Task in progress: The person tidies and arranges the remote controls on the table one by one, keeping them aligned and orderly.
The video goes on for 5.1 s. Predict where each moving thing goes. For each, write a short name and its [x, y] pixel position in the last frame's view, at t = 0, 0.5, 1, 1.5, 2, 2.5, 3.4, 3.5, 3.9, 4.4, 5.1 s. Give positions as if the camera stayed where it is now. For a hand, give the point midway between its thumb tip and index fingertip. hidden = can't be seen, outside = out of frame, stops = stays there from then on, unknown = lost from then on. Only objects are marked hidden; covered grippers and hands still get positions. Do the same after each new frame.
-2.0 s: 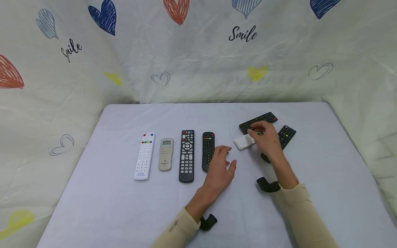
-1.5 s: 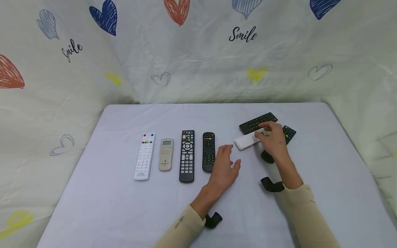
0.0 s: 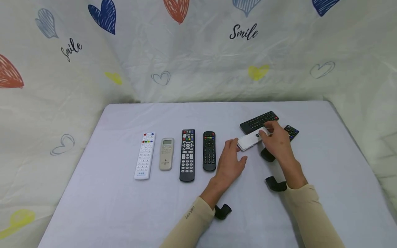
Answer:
small white remote with few buttons: [252, 139] [252, 141] [253, 142] [253, 142] [253, 142] [250, 144] [248, 145] [248, 145] [245, 146] [243, 147] [240, 149]
left hand: [248, 148] [250, 150] [250, 150] [252, 152] [253, 153] [253, 153] [252, 155] [252, 155] [251, 157] [250, 157] [247, 159]
right hand: [269, 127] [268, 129] [267, 129] [268, 128] [266, 129] [259, 130] [257, 132] [257, 132] [253, 134] [250, 135] [246, 137]

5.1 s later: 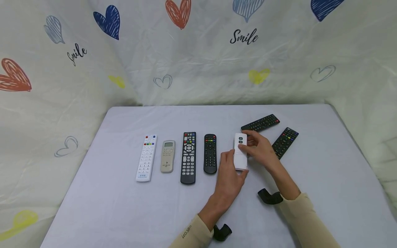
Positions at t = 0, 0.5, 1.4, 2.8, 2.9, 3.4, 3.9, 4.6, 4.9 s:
small white remote with few buttons: [241, 152] [238, 151] [234, 152] stops
left hand: [248, 161] [245, 160] [242, 160] [241, 160] [241, 160] [249, 155] [257, 151] [260, 145] [258, 142]
right hand: [247, 139] [245, 139] [242, 140] [244, 141] [244, 141] [253, 136] [263, 130] [273, 125] [274, 124]

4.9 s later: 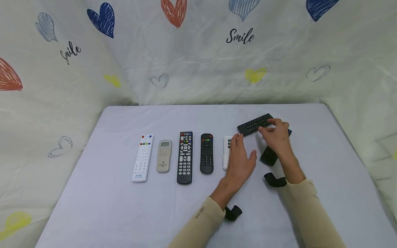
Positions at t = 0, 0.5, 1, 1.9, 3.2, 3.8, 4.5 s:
black remote with red power button: [256, 125] [256, 125] [256, 125] [257, 126] [259, 134] [261, 136] [264, 139]
left hand: [254, 142] [255, 139] [256, 138] [256, 137] [261, 145] [265, 148] [271, 151]

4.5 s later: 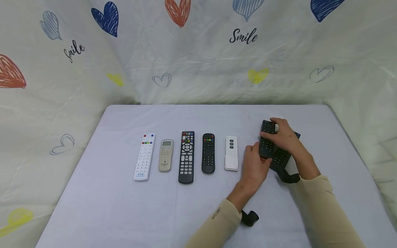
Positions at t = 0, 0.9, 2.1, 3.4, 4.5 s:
black remote with red power button: [267, 139] [265, 142] [259, 148] [257, 152] [256, 151]
left hand: [273, 151] [271, 154] [267, 160] [265, 164] [271, 164]
right hand: [272, 126] [268, 130] [261, 136] [258, 139] [275, 130]

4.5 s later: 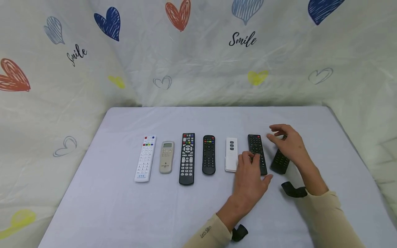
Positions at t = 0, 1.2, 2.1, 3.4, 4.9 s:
left hand: [271, 165] [281, 166] [284, 170] [289, 168] [296, 170]
right hand: [275, 131] [297, 136] [294, 136] [292, 134] [286, 135]

